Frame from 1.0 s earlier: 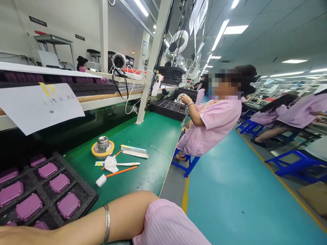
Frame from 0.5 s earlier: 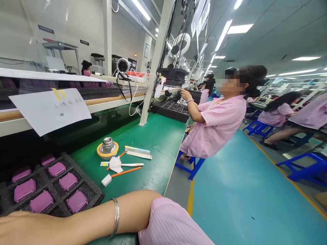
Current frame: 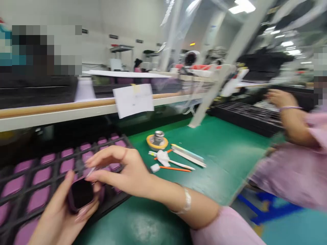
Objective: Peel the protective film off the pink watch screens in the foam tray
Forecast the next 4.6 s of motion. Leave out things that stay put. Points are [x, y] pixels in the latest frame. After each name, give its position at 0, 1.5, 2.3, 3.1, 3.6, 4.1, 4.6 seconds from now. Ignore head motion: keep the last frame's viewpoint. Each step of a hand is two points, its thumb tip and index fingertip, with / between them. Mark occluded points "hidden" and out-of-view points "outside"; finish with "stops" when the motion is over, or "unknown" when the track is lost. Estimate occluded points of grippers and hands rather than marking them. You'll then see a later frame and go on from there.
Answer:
pink smartwatch body: [83, 193] hidden hidden hidden [24, 198] hidden hidden
left hand: [81, 174]/[89, 181] [63, 175]/[93, 188] [63, 178]/[90, 189] [65, 179]/[86, 200] [67, 172]/[74, 179] [66, 171]/[89, 189] [63, 177]/[99, 189]
right hand: [80, 202]/[85, 173] [95, 176]/[81, 163] [104, 212]/[58, 232] [75, 226]/[72, 188] [97, 177]/[97, 162] [86, 212]/[84, 182] [75, 229]/[64, 190]

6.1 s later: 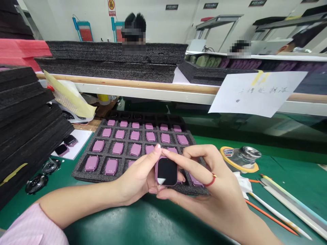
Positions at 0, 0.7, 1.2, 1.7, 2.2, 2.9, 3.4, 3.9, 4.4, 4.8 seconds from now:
pink smartwatch body: [167, 171] [164, 174] hidden [196, 182] [199, 187] stops
clear protective film piece: hidden hidden hidden hidden hidden hidden [312, 97] [305, 104] [304, 104] [296, 106]
long silver tweezers: [294, 210] [294, 210] [294, 210] [294, 210] [294, 210] outside outside hidden hidden hidden
left hand: [165, 141]/[182, 174] [165, 141]/[168, 162] [166, 142]/[163, 158] [177, 165]/[172, 177] [238, 95]/[228, 94] outside outside/[301, 82] [311, 94]/[268, 102] [302, 99]/[266, 105] [309, 104]/[265, 110]
right hand: [160, 182]/[164, 152] [159, 186]/[166, 157] [200, 187]/[198, 143] [197, 190]/[198, 168] [258, 197]/[248, 194] [312, 213]/[290, 202] [324, 205]/[305, 204] unknown

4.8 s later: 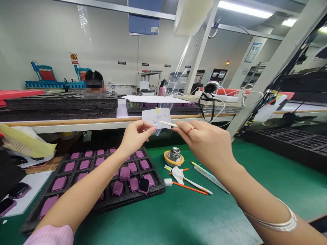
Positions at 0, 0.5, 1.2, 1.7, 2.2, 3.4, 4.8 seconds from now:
pink smartwatch body: [144, 186] [144, 186] [144, 186] [144, 185] [137, 174] [118, 172] [120, 176]
clear protective film piece: [157, 129] [142, 153] [145, 186] [145, 185] [137, 175] [142, 178] [126, 181]
long silver tweezers: [171, 125] [192, 156] [211, 183] [207, 189] stops
left hand: [158, 128]/[152, 131] [144, 148]/[137, 151] [151, 182]/[142, 180] [148, 176]/[149, 169] [129, 162]/[133, 163] [117, 162]/[135, 175] [120, 164]/[133, 183]

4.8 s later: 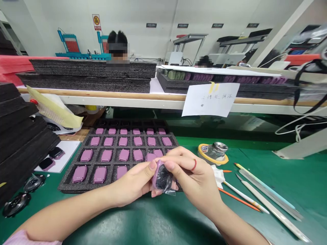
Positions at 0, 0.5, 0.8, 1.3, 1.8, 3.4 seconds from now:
pink smartwatch body: [162, 177] [166, 170] [161, 168] [158, 166] [153, 158] hidden
left hand: [159, 157]/[172, 184] [154, 150]/[165, 165] [154, 148]/[159, 164] [160, 158]/[150, 166] [147, 188]/[141, 196] [147, 189]/[140, 192]
right hand: [164, 160]/[156, 160] [156, 180]/[157, 154] [159, 181]/[157, 152] [159, 173]/[155, 153] [153, 166]/[145, 152] [153, 120]/[154, 117]

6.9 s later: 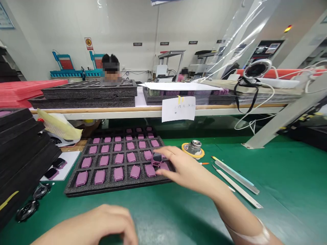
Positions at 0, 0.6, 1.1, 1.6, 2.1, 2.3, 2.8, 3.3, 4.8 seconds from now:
stack of three pink smartwatch bodies: [157, 160] [151, 146] [148, 152] [149, 154] [145, 155] [147, 158] [149, 154] [147, 154] [146, 159]
left hand: outside/[140, 244] [141, 135]/[150, 141] [144, 139]/[152, 150] [148, 144]/[153, 157] [157, 168]/[155, 152] [155, 168]/[155, 149] [156, 171]/[150, 137] [157, 165]/[154, 151] [150, 165]/[156, 147]
right hand: [161, 178]/[153, 159] [144, 154]/[142, 136] [139, 164]/[139, 140] [140, 162]/[144, 128] [140, 172]/[140, 134] [156, 154]/[151, 125] [140, 163]/[151, 123] [141, 161]/[148, 125] [160, 140]/[149, 127]

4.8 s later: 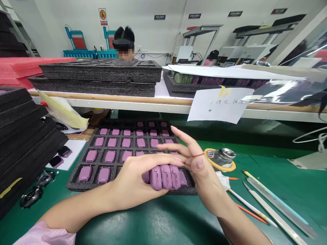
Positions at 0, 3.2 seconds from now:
stack of three pink smartwatch bodies: [165, 177] [152, 162]
right hand: [197, 157]/[172, 128] [152, 177]/[155, 162]

